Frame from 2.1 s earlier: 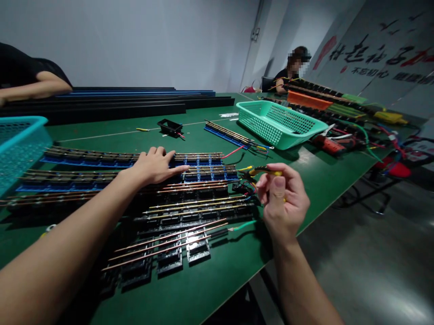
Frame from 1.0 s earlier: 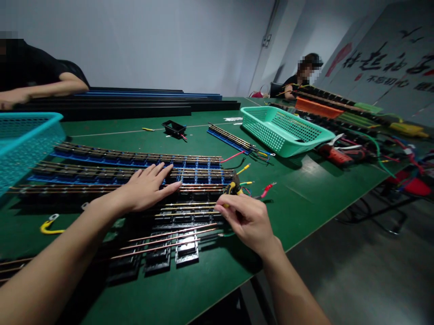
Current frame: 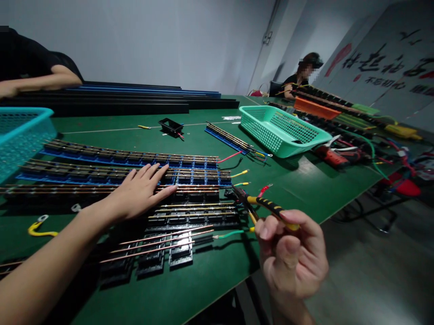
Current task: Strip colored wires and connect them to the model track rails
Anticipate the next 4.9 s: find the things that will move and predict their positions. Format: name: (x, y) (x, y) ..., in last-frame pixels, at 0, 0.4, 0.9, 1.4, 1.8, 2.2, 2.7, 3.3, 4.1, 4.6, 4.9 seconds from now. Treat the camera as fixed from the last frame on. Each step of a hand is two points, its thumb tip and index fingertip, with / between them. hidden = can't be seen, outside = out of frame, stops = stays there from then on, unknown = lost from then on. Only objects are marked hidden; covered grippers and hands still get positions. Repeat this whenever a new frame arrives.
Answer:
yellow and black pliers: (256, 206) (235, 210) (242, 207) (233, 209) (233, 208) (233, 208) (245, 203) (265, 217) (255, 231) (256, 234) (272, 232)
right hand: (285, 237)/(280, 218) (231, 233)/(232, 234) (237, 236)/(238, 228) (211, 248)/(215, 254) (212, 252)/(215, 258) (224, 233)/(221, 235) (266, 216)/(257, 216) (301, 248)/(287, 233) (251, 258)/(247, 267) (248, 257)/(245, 266) (296, 250)/(286, 244)

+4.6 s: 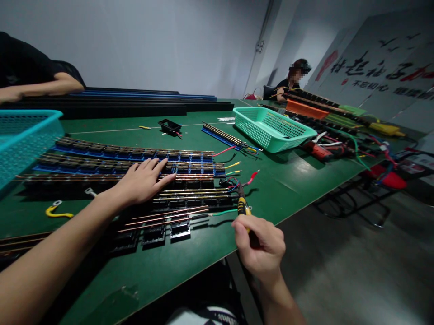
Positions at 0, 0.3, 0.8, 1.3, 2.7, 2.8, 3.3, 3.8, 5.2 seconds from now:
yellow and black pliers: (242, 205) (254, 202) (248, 255) (224, 251) (221, 153) (219, 153) (215, 153) (212, 155) (229, 164)
left hand: (173, 174)/(165, 159) (173, 174)/(166, 158) (173, 174)/(166, 159) (173, 174)/(166, 159) (178, 174)/(168, 163) (178, 173)/(168, 163) (181, 173)/(169, 161) (181, 168)/(170, 158) (176, 168)/(168, 155)
right hand: (236, 222)/(233, 229) (273, 212)/(265, 209) outside/(271, 295) (218, 306)/(211, 304) (228, 145)/(225, 144) (226, 145)/(224, 144) (218, 147)/(221, 147) (208, 151)/(211, 158) (243, 159)/(234, 158)

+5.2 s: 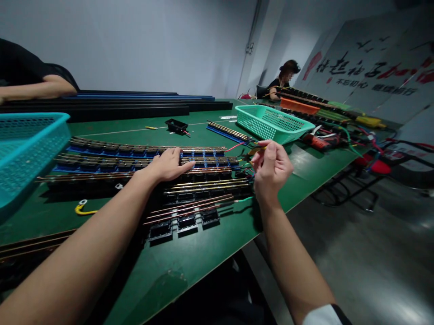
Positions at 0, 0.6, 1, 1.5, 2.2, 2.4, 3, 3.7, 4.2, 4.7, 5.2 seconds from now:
yellow and black pliers: (255, 150) (259, 158) (258, 163) (242, 171) (258, 164) (260, 165) (257, 177) (253, 179) (244, 182) (243, 187) (247, 192)
left hand: (194, 162)/(182, 151) (204, 166)/(191, 155) (205, 170)/(192, 158) stops
right hand: (270, 143)/(257, 145) (275, 156)/(263, 156) (271, 158)/(260, 161) (230, 180)/(229, 189) (276, 157)/(264, 160) (282, 156)/(270, 158) (280, 178)/(269, 172) (264, 181)/(258, 175) (235, 193)/(230, 199) (226, 200)/(224, 209) (237, 192)/(234, 185)

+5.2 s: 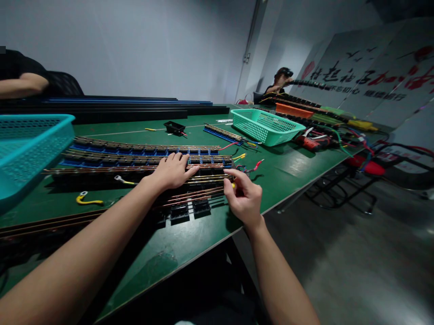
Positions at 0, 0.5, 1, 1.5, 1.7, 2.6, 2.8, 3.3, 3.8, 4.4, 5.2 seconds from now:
yellow and black pliers: (234, 181) (247, 173) (248, 175) (266, 181) (266, 180) (252, 180) (249, 180) (247, 183) (259, 179) (264, 180) (260, 207)
right hand: (225, 182)/(223, 176) (272, 167)/(261, 173) (273, 173)/(262, 174) (293, 180)/(281, 180) (292, 178)/(280, 179) (253, 179)/(249, 188) (245, 186)/(241, 194) (235, 196)/(238, 205) (277, 171)/(271, 174) (290, 171)/(284, 176) (307, 208)/(293, 205)

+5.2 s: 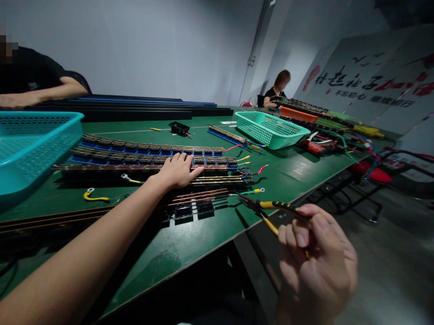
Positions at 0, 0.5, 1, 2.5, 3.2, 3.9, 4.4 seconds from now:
yellow and black pliers: (267, 210) (253, 210) (242, 216) (244, 137) (235, 146) (221, 159) (220, 159)
right hand: (316, 213)/(301, 210) (267, 214)/(261, 226) (236, 241)/(240, 256) (257, 118)/(253, 126) (237, 131)/(234, 143) (208, 159)/(214, 168) (208, 157)/(213, 166)

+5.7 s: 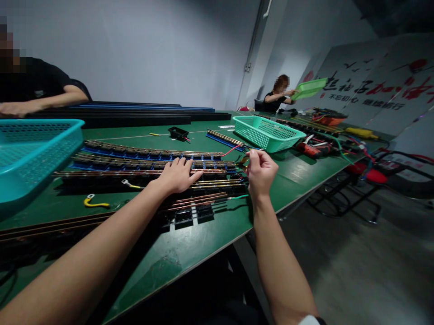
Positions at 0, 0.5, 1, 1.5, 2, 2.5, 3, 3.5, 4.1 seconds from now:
yellow and black pliers: (245, 156) (239, 169) (238, 167) (249, 163) (253, 177) (239, 179) (242, 182) (233, 183) (236, 180)
right hand: (253, 150)/(247, 156) (228, 163)/(227, 173) (234, 159)/(232, 170) (267, 150)/(257, 155) (278, 167)/(268, 169) (242, 172)/(238, 183) (247, 176)/(240, 184) (219, 192)/(223, 204) (232, 184)/(232, 199)

